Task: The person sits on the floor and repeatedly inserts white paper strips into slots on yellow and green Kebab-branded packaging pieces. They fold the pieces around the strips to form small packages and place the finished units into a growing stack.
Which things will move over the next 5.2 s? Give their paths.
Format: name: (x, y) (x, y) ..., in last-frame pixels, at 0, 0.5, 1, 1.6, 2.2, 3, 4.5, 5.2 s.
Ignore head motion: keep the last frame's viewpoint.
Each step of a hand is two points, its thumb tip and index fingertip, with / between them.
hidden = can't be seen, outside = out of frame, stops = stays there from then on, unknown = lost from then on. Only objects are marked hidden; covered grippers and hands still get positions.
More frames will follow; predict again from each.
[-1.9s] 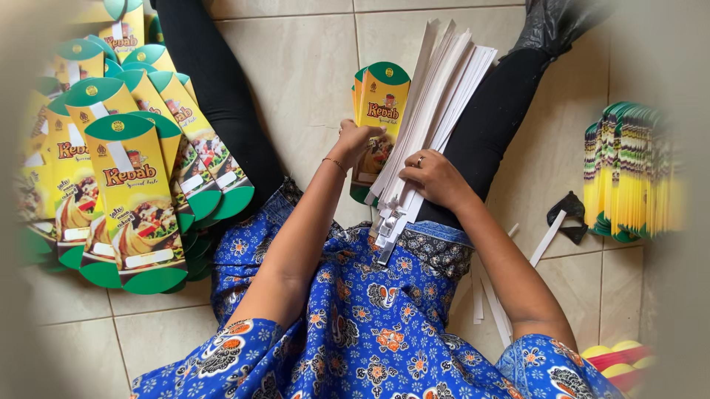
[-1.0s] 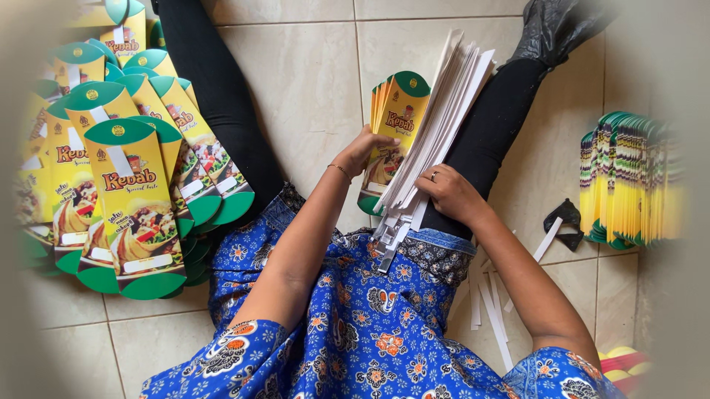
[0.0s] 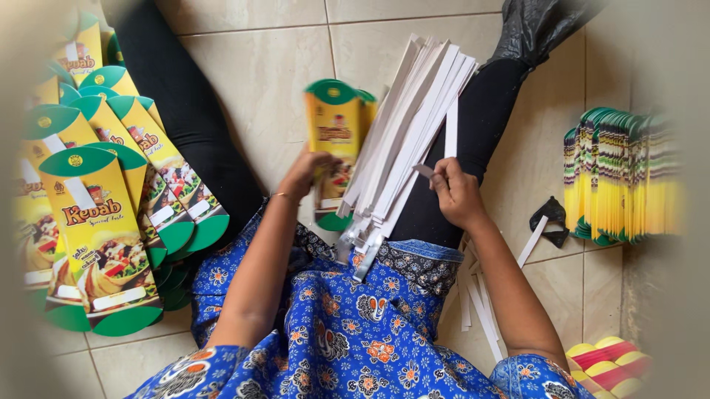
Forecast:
stack of yellow and green Kebab sleeves: (335, 153) (290, 158) (280, 165) stops
bundle of white paper strips: (406, 139) (397, 135) (404, 135) (422, 132) (396, 149) stops
yellow and green Kebab sleeve: hidden hidden (381, 133) (393, 124) (332, 145) (328, 260) (363, 250) (219, 218)
white paper strip: (451, 139) (420, 143) (458, 157) (464, 172) (408, 177) (329, 301) (363, 205) (173, 193)
left hand: (333, 155)/(335, 138) (300, 165)/(271, 140) (312, 157)/(274, 124) (387, 131)/(384, 127) (322, 157)/(305, 109) (325, 264)/(348, 237) (360, 242)/(360, 233) (188, 197)/(183, 180)
right hand: (433, 172)/(438, 171) (357, 150)/(336, 134) (402, 179)/(389, 171) (405, 184)/(395, 174) (403, 180)/(403, 184) (414, 194)/(402, 197) (403, 222)/(385, 227) (306, 276)/(306, 277)

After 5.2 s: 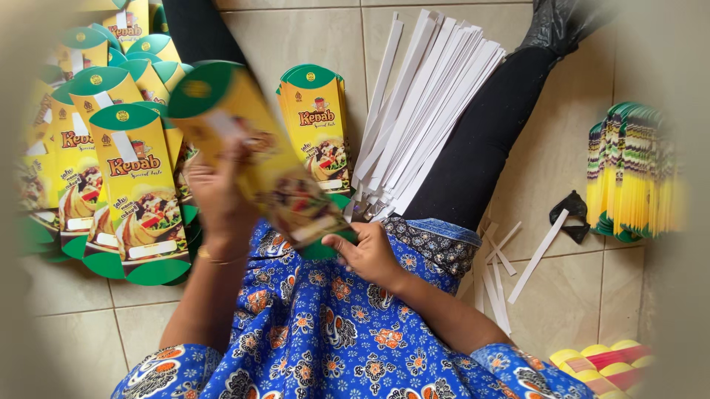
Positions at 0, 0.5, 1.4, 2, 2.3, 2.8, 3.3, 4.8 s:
yellow and green Kebab sleeve: (262, 161) (109, 191) stops
yellow and green Kebab sleeve: hidden (318, 136) (343, 170) (358, 235) (378, 207) (367, 198) (369, 208) (382, 201)
white paper strip: (225, 127) (77, 150) stops
white paper strip: hidden (347, 224) (356, 219) (409, 186) (385, 174) (379, 158) (368, 161) (393, 166)
left hand: (235, 139)/(230, 125) (351, 145)/(278, 101) (319, 168)/(315, 141) (354, 224)/(388, 200) (361, 243)/(387, 186) (350, 228)/(380, 172) (335, 239)/(366, 179) (389, 172)/(388, 170)
right hand: (331, 238)/(330, 241) (351, 223)/(342, 217) (368, 191)/(364, 206) (447, 134)/(436, 150) (450, 150)/(440, 153) (422, 156)/(436, 121) (435, 224)/(436, 212) (431, 162)/(422, 188)

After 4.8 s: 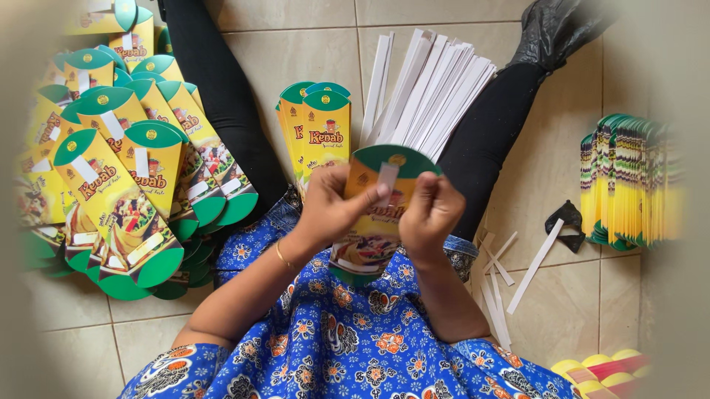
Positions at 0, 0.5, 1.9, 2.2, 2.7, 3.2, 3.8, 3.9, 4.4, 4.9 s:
yellow and green Kebab sleeve: (377, 214) (195, 160) (139, 206) stops
yellow and green Kebab sleeve: (326, 152) (326, 152) (263, 155) (333, 187) (347, 225) (349, 193) (363, 216) (365, 218) (377, 209) (178, 152)
white paper strip: (387, 181) (159, 129) (140, 160) (140, 160) (140, 160) (140, 160) (140, 160) (140, 160) (140, 160) hidden
white paper strip: hidden hidden (375, 148) (367, 213) (348, 235) (380, 197) (369, 131) (376, 135) (383, 180) (269, 170)
left hand: (384, 186)/(383, 184) (171, 141)/(157, 127) (272, 171)/(265, 147) (328, 206)/(340, 179) (340, 227)/(359, 205) (345, 220)/(343, 155) (367, 174)/(366, 162) (371, 164)/(371, 167) (380, 184)/(379, 183) (133, 120)/(142, 119)
right hand: (424, 176)/(416, 201) (335, 241)/(329, 250) (359, 156)/(358, 155) (360, 193)/(349, 204) (418, 146)/(410, 158) (421, 171)/(441, 144) (388, 172)/(382, 183) (395, 172)/(386, 183) (417, 175)/(401, 186) (339, 220)/(330, 229)

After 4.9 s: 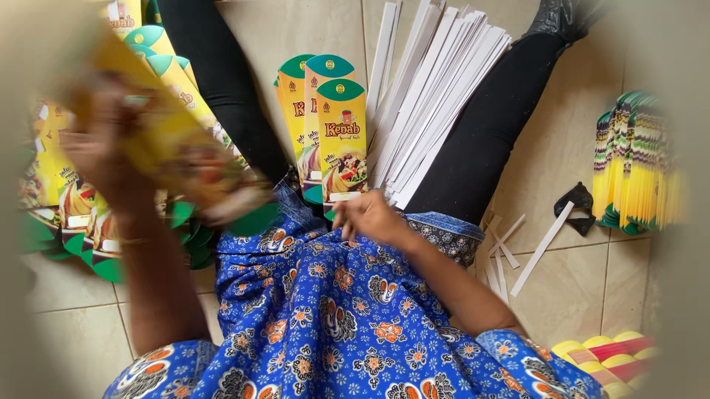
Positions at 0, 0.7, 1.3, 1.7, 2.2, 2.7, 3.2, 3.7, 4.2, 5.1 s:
yellow and green Kebab sleeve: (166, 133) (125, 193) stops
yellow and green Kebab sleeve: (343, 147) (347, 156) (345, 152) (339, 159) (323, 154) (285, 143) (358, 217) (362, 215) (359, 202) (379, 210)
white paper strip: (256, 153) (125, 142) stops
white paper strip: hidden (394, 172) (395, 166) (406, 174) (368, 183) (369, 198) (366, 237) (359, 169) (440, 148) (379, 186)
left hand: (115, 98)/(125, 97) (352, 159)/(303, 125) (343, 165)/(322, 131) (348, 171)/(336, 151) (340, 169)/(313, 143) (284, 158)/(282, 142) (337, 219)/(346, 168) (329, 241)/(387, 182) (352, 229)/(356, 142) (379, 186)/(379, 180)
right hand: (341, 204)/(331, 213) (402, 170)/(402, 167) (404, 163)/(406, 155) (407, 146)/(399, 140) (349, 181)/(351, 163) (370, 170)/(365, 179) (416, 152)/(402, 169) (437, 147)/(435, 142) (408, 174)/(425, 155) (417, 162)/(406, 173)

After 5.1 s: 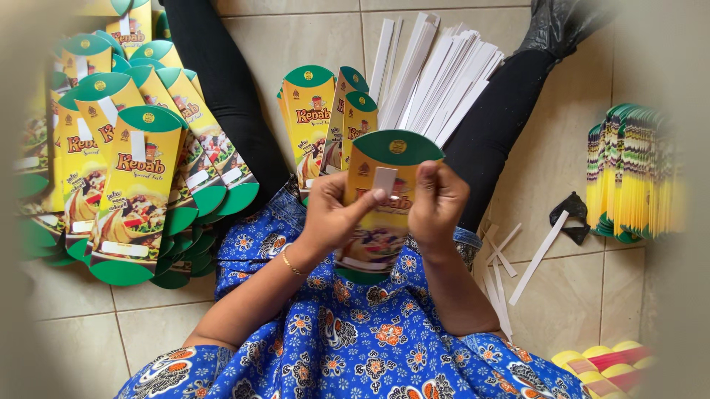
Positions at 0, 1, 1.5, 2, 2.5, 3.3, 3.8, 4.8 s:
yellow and green Kebab sleeve: (383, 206) (132, 187) stops
yellow and green Kebab sleeve: (356, 135) (351, 147) (365, 175) (372, 214) (365, 212) (360, 207) (359, 199) (369, 202)
white paper strip: (384, 184) (141, 141) stops
white paper strip: hidden (402, 210) (376, 200) (378, 223) (371, 177) (349, 219) (353, 155) (381, 119)
left hand: (381, 188)/(381, 183) (357, 143)/(340, 111) (338, 192)/(354, 153) (350, 221)/(369, 167) (339, 244)/(373, 186) (330, 235)/(373, 197) (351, 246)/(357, 182) (377, 158)/(370, 164)
right hand: (418, 166)/(407, 177) (399, 217)/(398, 220) (387, 182)/(383, 186) (412, 185)/(396, 183) (429, 158)/(426, 157) (414, 177)/(417, 170) (428, 195)/(430, 186) (404, 164)/(391, 175)

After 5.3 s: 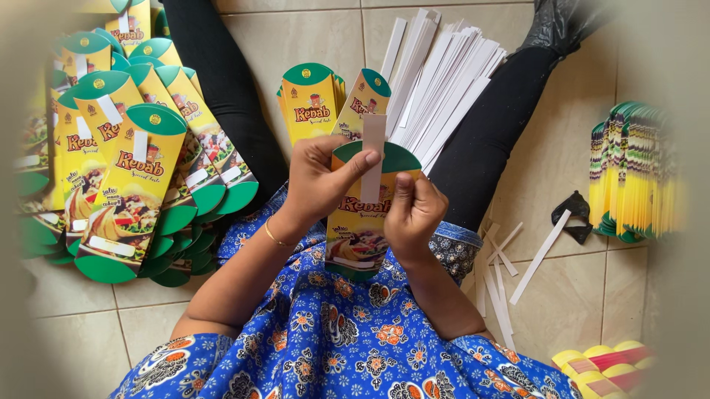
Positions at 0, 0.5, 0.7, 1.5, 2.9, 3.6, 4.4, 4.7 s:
yellow and green Kebab sleeve: (366, 208) (372, 196) (367, 197) (118, 200) (53, 203) stops
yellow and green Kebab sleeve: (357, 117) (357, 117) (357, 117) (357, 117) (354, 218) (357, 180) (384, 201) (376, 210)
white paper strip: (372, 158) (383, 163) (378, 165) (113, 165) (55, 172) stops
white paper strip: hidden hidden hidden (384, 209) (358, 234) (398, 181) (393, 143) (375, 166)
left hand: (379, 158)/(375, 160) (380, 173)/(379, 168) (375, 171)/(373, 162) (138, 159)/(70, 128) (353, 218)/(380, 202) (356, 209)/(340, 138) (383, 176)/(384, 180) (377, 162)/(370, 171)
right hand: (402, 174)/(391, 186) (413, 170)/(401, 182) (412, 172)/(399, 183) (395, 203)/(390, 200) (446, 119)/(430, 145) (400, 210)/(428, 189) (417, 163)/(408, 180) (406, 176)/(395, 194)

